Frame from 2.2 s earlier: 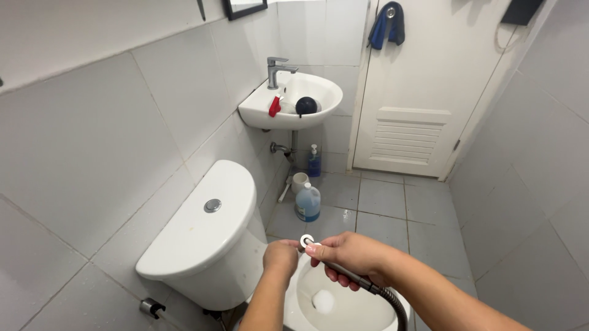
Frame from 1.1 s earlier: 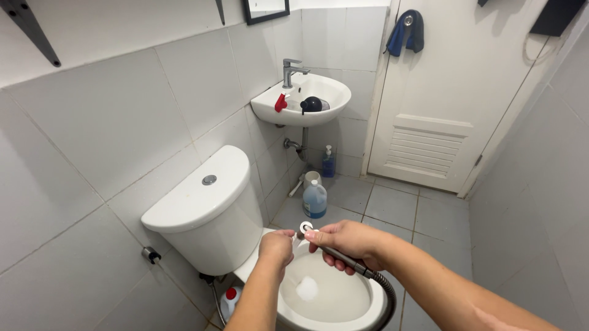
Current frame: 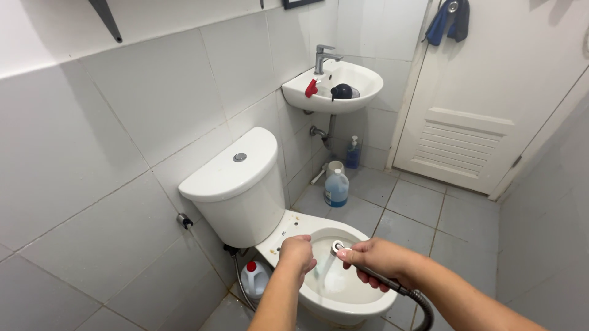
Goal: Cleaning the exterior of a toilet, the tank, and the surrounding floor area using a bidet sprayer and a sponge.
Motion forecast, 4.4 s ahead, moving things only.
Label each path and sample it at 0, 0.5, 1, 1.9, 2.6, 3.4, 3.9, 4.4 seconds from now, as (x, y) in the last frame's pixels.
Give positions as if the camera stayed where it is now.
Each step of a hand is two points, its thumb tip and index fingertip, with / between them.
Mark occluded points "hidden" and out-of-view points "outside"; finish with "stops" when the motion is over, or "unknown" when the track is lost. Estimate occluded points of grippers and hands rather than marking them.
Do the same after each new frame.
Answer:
metal bidet sprayer with hose: (368, 270) (359, 260) (366, 300) (346, 308) (334, 311) (323, 295) (336, 324) (313, 309)
left hand: (307, 249)/(311, 235) (311, 238)/(318, 230) (305, 246)/(313, 239) (290, 244)/(297, 236) (276, 251)/(286, 243) (267, 257)/(284, 239) (256, 265)/(280, 241) (245, 263)/(267, 243)
right hand: (337, 250)/(348, 270) (328, 239)/(337, 260) (346, 269)/(340, 280) (322, 282)/(322, 295) (312, 289)/(314, 300) (301, 277)/(301, 286) (315, 302)/(317, 313) (292, 288)/(299, 307)

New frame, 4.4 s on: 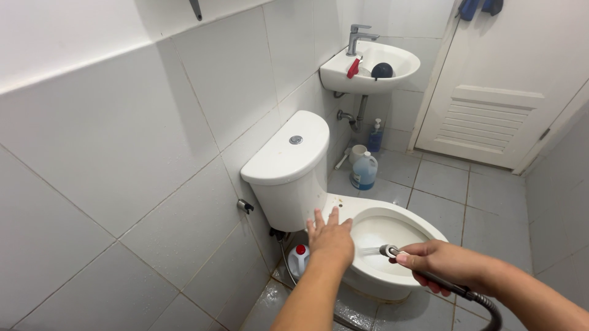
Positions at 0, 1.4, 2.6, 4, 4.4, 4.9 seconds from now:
metal bidet sprayer with hose: (425, 274) (376, 222) (357, 251) (340, 297) (333, 314) (339, 309)
left hand: (338, 238)/(352, 219) (313, 233)/(311, 213) (316, 233)/(313, 207) (287, 277)/(291, 242) (284, 280)/(289, 248) (283, 301)/(294, 260)
right hand: (400, 256)/(405, 274) (351, 206)/(352, 217) (355, 254)/(356, 255) (335, 309)/(336, 296) (333, 327)/(332, 318) (338, 324)/(335, 312)

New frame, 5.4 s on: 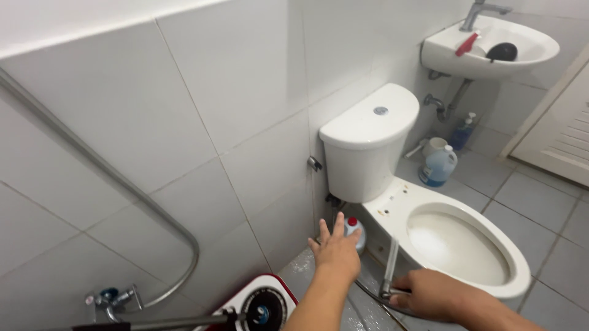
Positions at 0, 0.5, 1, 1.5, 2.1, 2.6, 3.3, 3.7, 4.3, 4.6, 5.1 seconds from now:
metal bidet sprayer with hose: (397, 292) (426, 320) (434, 320) outside outside (371, 291) (356, 275) (362, 279) (372, 284) (388, 306) (416, 317)
left hand: (346, 259)/(359, 231) (368, 282)/(380, 251) (373, 301)/(384, 264) (363, 302)/(379, 266) (339, 301)/(360, 265) (327, 295)/(345, 261) (316, 285)/(327, 247) (315, 285)/(332, 249) (328, 284)/(346, 249) (333, 284)/(351, 251) (355, 297)/(377, 263)
right hand: (394, 304)/(395, 297) outside/(424, 321) outside/(426, 315) outside outside (364, 304)/(367, 292) (347, 286)/(351, 274) (357, 293)/(363, 288) (367, 297)/(370, 289) (383, 315)/(385, 308) (413, 326)/(415, 323)

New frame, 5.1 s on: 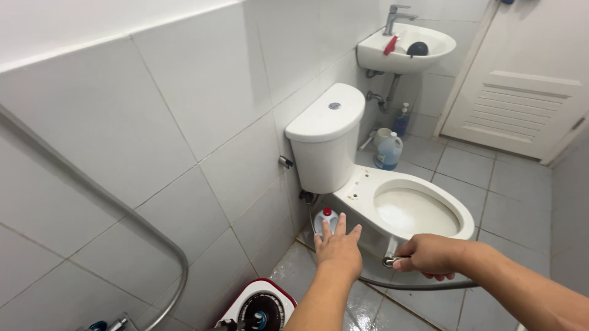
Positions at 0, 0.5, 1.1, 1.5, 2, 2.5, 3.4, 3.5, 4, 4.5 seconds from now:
metal bidet sprayer with hose: (398, 260) (429, 267) (447, 269) (461, 277) (476, 270) (487, 261) (525, 286) (529, 284) (559, 270) (577, 243)
left hand: (346, 257)/(358, 226) (364, 261)/(380, 231) (387, 262)/(404, 235) (388, 267)/(407, 239) (395, 270)/(415, 242) (391, 269)/(415, 240) (398, 266)/(420, 239) (401, 266)/(422, 237) (441, 257)/(454, 227) (463, 245)/(471, 216)
right hand: (396, 266)/(397, 267) (425, 274)/(426, 272) (443, 275)/(443, 277) (454, 280)/(455, 280) (466, 270)/(465, 271) (471, 260)/(475, 262) (499, 250)/(487, 261) (506, 249)/(494, 262) (545, 232)/(524, 248) (563, 213)/(536, 226)

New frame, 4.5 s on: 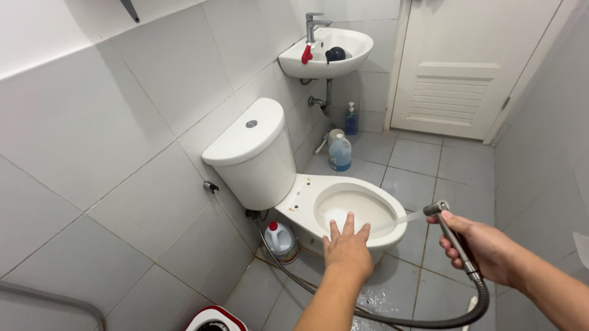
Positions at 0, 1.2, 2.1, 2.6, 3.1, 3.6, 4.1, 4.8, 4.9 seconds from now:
metal bidet sprayer with hose: (455, 240) (476, 246) (489, 251) (480, 241) (468, 205) (424, 155) (394, 108) (378, 78) (377, 77)
left hand: (356, 257)/(368, 224) (370, 252)/(380, 222) (369, 253)/(381, 224) (371, 252)/(382, 223) (374, 245)/(383, 214) (375, 182)/(381, 156) (348, 128)/(350, 102) (351, 84)/(347, 63) (351, 79)/(346, 60)
right hand: (440, 212)/(424, 227) (465, 214)/(447, 230) (489, 223)/(465, 234) (480, 215)/(457, 226) (476, 176)/(451, 189) (432, 125)/(412, 139) (397, 82)/(382, 97) (378, 57)/(367, 71) (375, 57)/(365, 70)

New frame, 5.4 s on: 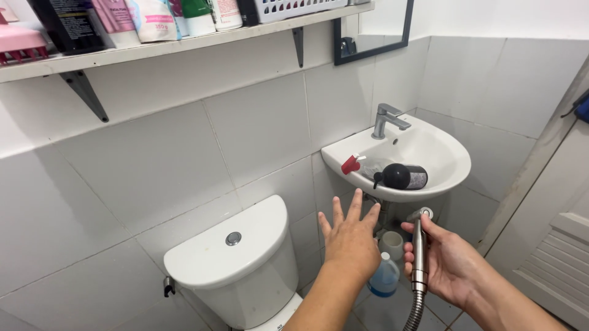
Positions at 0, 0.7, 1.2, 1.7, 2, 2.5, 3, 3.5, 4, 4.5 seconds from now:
metal bidet sprayer with hose: (420, 250) (420, 252) (412, 255) (415, 255) (414, 240) (406, 231) (407, 238) (419, 253) (418, 249) (417, 243)
left hand: (374, 245)/(375, 206) (366, 250)/(370, 212) (363, 251)/(370, 214) (362, 243)/(369, 208) (376, 234)/(377, 201) (393, 229)/(382, 199) (390, 238)/(378, 209) (361, 267)/(359, 228) (377, 271)/(364, 232) (384, 261)/(370, 232)
right hand: (427, 216)/(404, 229) (429, 215)/(405, 229) (424, 217)/(396, 236) (424, 218)/(397, 238) (419, 206)/(398, 228) (403, 203)/(394, 225) (399, 208)/(393, 232) (413, 225)/(404, 247) (410, 222)/(406, 243) (407, 218)/(405, 238)

